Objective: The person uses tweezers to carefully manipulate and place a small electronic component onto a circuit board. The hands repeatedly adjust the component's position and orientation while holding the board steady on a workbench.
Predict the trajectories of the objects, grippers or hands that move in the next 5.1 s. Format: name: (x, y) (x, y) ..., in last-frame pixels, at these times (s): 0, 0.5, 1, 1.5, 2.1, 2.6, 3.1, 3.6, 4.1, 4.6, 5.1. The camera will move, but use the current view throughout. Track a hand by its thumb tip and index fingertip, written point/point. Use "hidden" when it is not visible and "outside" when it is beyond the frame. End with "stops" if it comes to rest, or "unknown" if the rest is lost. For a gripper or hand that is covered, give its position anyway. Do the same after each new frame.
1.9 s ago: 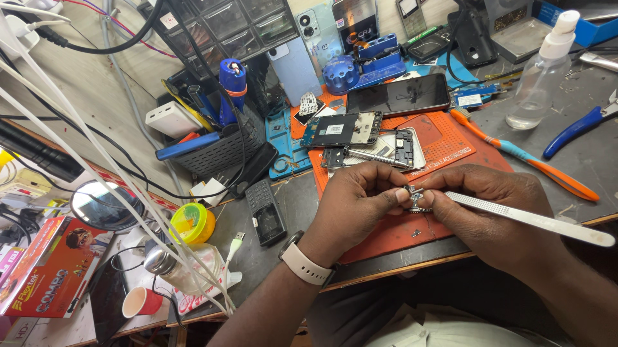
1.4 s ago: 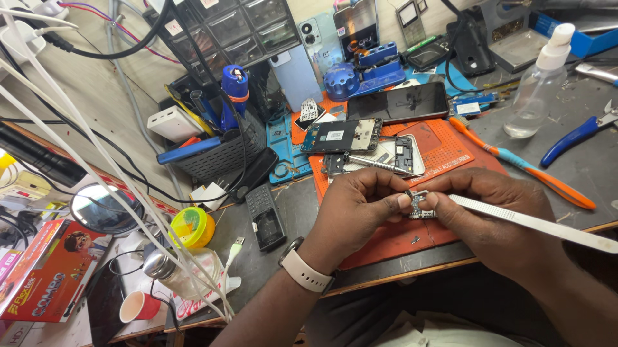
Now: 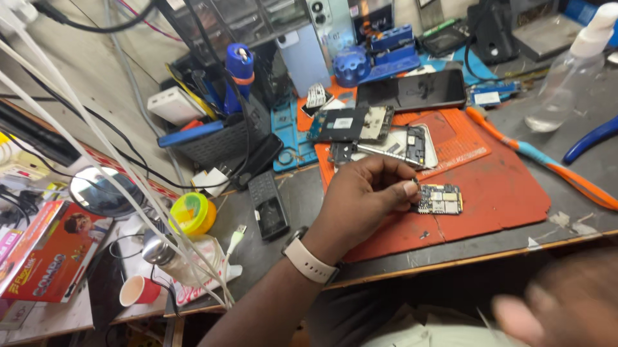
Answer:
curved metal tweezers: (486, 320) (527, 252) (567, 184) (560, 194) (546, 219) (530, 227) (547, 230) (551, 221) (557, 216) stops
tiny black electronic component: (416, 182) (413, 177) (427, 176) (418, 179) (425, 180) (429, 186) (426, 169) stops
left hand: (411, 187)/(414, 178) (408, 182)/(411, 173) (418, 181)/(423, 173) (412, 187)/(415, 176) (415, 181)/(424, 175) (423, 195)/(424, 181) (414, 171)/(420, 162) (419, 169)/(426, 161) (420, 171)/(428, 164) stops
right hand: (460, 210)/(458, 195) (483, 219)/(484, 205) (483, 173)/(481, 160) (471, 191)/(474, 174) (466, 176)/(457, 163) (446, 198)/(449, 181) (467, 192)/(463, 173) (468, 193)/(465, 174) (470, 189)/(466, 175) (473, 190)/(467, 176) (469, 190)/(463, 179)

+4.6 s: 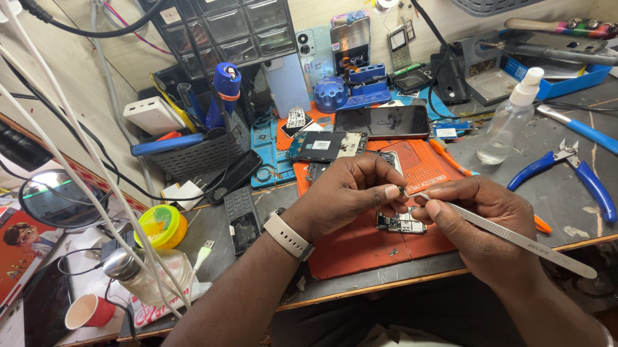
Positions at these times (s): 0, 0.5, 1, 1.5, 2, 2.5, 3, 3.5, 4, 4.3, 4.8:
curved metal tweezers: (506, 234) (505, 231) (508, 232) (504, 231) (504, 231) (516, 251) (522, 232) (529, 212) (479, 235) (482, 226) (472, 217)
tiny black electronic component: (402, 190) (401, 190) (398, 185) (401, 188) (401, 190) (400, 182) (394, 181) (394, 171) (388, 170) stops
left hand: (394, 188)/(401, 184) (392, 188)/(401, 185) (389, 183)/(398, 181) (391, 187)/(400, 183) (392, 188)/(398, 183) (393, 184)/(396, 178) (385, 180)/(389, 173) (384, 172)/(392, 167) (380, 173)/(388, 165) (380, 170)/(384, 163) (379, 169)/(385, 161)
right hand: (438, 208)/(433, 196) (434, 208)/(429, 198) (439, 206)/(435, 195) (433, 207)/(428, 196) (435, 203)/(431, 191) (435, 210)/(430, 198) (431, 222)/(426, 210) (460, 177)/(455, 165) (416, 203)/(417, 184) (425, 199)/(423, 184) (422, 199)/(415, 179)

